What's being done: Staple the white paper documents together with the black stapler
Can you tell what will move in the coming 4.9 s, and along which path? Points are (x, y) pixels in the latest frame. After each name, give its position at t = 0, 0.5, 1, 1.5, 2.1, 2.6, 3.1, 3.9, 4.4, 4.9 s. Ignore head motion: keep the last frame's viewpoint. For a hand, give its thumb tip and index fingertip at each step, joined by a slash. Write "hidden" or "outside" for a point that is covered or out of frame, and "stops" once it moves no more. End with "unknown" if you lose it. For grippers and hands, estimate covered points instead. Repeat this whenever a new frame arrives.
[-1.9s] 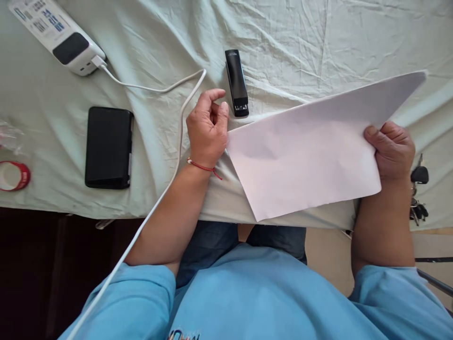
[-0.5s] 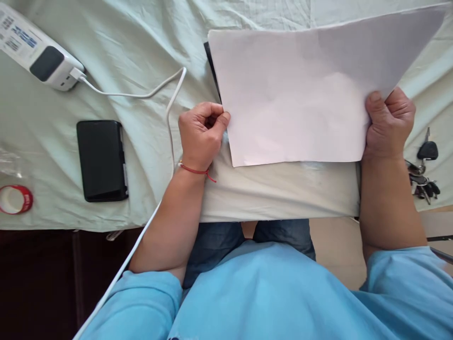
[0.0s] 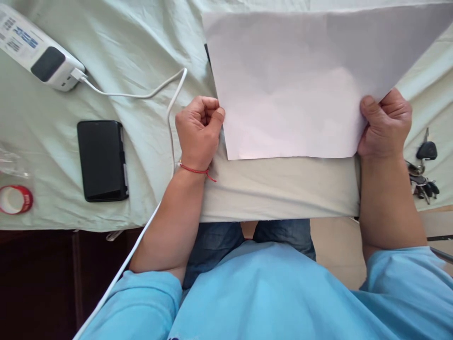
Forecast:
stack of white paper sheets: (304, 83) (307, 81) (316, 72) (318, 67) (320, 64) (322, 62) (325, 63) (316, 76) (318, 67) (313, 67)
left hand: (228, 102)/(219, 111) (229, 102)/(217, 122) (239, 111)/(225, 128) (242, 115)/(227, 131) (241, 112)/(227, 131) (249, 122)/(233, 131) (242, 116)/(229, 124) (236, 107)/(229, 126) (236, 107)/(220, 131) (243, 116)/(235, 123)
right hand: (365, 104)/(364, 87) (365, 107)/(363, 87) (372, 101)/(371, 91) (370, 95)/(374, 95) (377, 89)/(377, 95) (382, 86)/(384, 87) (385, 96)/(380, 99) (372, 102)/(370, 98) (405, 101)/(387, 85) (362, 118)/(372, 85)

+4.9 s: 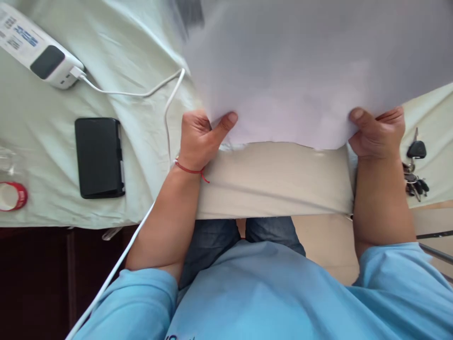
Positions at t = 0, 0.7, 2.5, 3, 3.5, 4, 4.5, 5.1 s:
stack of white paper sheets: (304, 68) (317, 101) (297, 138) (297, 132) (302, 126) (303, 127) (303, 131) (302, 113)
left hand: (238, 114)/(231, 122) (233, 127)/(232, 122) (219, 107)/(219, 114) (220, 101)/(214, 108) unknown
right hand: (352, 117)/(362, 86) (330, 130)/(356, 87) (338, 110)/(335, 110) (342, 107)/(342, 107) (348, 106)/(350, 107) (348, 107)/(350, 108) (349, 108)/(349, 104) (363, 101)/(360, 94)

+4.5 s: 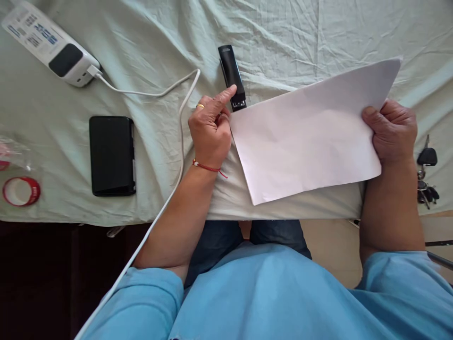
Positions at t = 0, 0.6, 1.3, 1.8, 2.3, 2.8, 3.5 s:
stack of white paper sheets: (313, 135) (312, 117) (316, 98) (315, 97) (323, 81) (327, 75) (330, 73)
left hand: (226, 109)/(232, 90) (218, 93)/(230, 113) (251, 116)/(239, 117) (251, 114)/(237, 126) (256, 120)/(240, 128) (257, 118)/(240, 131) (262, 135)/(247, 133)
right hand: (362, 114)/(360, 109) (377, 108)/(372, 100) (371, 108)/(371, 97) (373, 101)/(365, 103) (386, 99)/(372, 95) (391, 101)/(378, 94) (396, 99)/(386, 93)

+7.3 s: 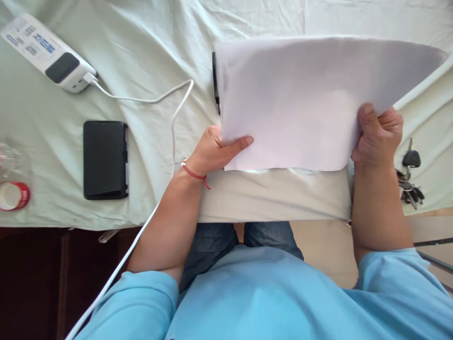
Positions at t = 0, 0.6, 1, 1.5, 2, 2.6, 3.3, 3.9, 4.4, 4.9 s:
stack of white paper sheets: (304, 102) (298, 145) (294, 147) (296, 140) (294, 141) (297, 145) (292, 143) (295, 140) (293, 139) (298, 140)
left hand: (253, 139)/(241, 128) (234, 123)/(233, 114) (223, 118)/(221, 111) (215, 110)/(209, 96) (217, 110)/(204, 85) (217, 105)/(199, 104) (219, 110)/(213, 114) (218, 111)/(217, 94) (221, 114)/(223, 101) (184, 92)/(210, 105)
right hand: (364, 112)/(356, 105) (339, 124)/(339, 122) (337, 119)/(334, 118) (340, 116)/(339, 113) (337, 117)/(336, 115) (335, 119)/(334, 115) (334, 118)/(337, 125) (338, 117)/(340, 122) (332, 122)/(332, 117) (349, 117)/(348, 112)

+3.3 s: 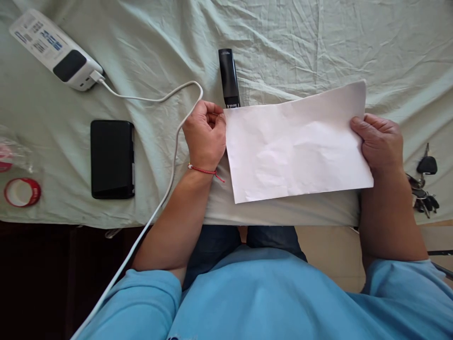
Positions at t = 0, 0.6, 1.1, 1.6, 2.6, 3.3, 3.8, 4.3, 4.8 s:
stack of white paper sheets: (299, 145) (302, 142) (301, 141) (306, 142) (304, 118) (312, 107) (317, 103) (326, 89) (329, 81)
left hand: (225, 110)/(219, 113) (224, 111)/(224, 93) (227, 114)/(230, 101) (191, 92)/(217, 105) (236, 110)/(228, 119) (251, 125)/(240, 122) (252, 125)/(238, 131) (262, 134)/(245, 136) (262, 132)/(242, 139)
right hand: (345, 121)/(348, 128) (350, 119)/(352, 124) (344, 125)/(343, 119) (363, 120)/(361, 114) (360, 116)/(362, 111) (364, 112)/(366, 110) (373, 106)/(370, 108) (384, 100)/(381, 102) (389, 96)/(390, 99)

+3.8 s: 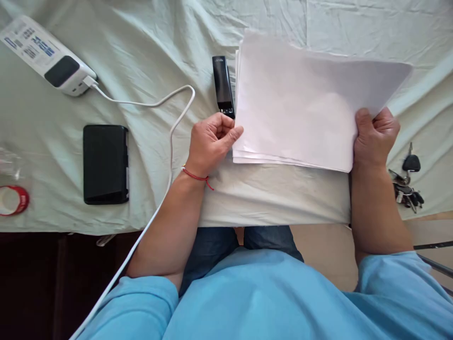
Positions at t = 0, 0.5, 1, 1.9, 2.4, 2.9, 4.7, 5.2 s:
stack of white paper sheets: (308, 106) (315, 93) (318, 86) (317, 84) (315, 90) (314, 91) (297, 145) (304, 122)
left hand: (246, 127)/(233, 133) (256, 136)/(240, 138) (256, 134)/(237, 141) (254, 133)/(236, 144) (223, 109)/(229, 141) (245, 120)/(222, 140) unknown
right hand: (360, 108)/(357, 110) (370, 103)/(368, 105) (374, 99)/(375, 102) (378, 100)/(376, 102) (382, 104)/(371, 111) (375, 103)/(370, 106) (369, 126)/(355, 125) (364, 115)/(355, 119)

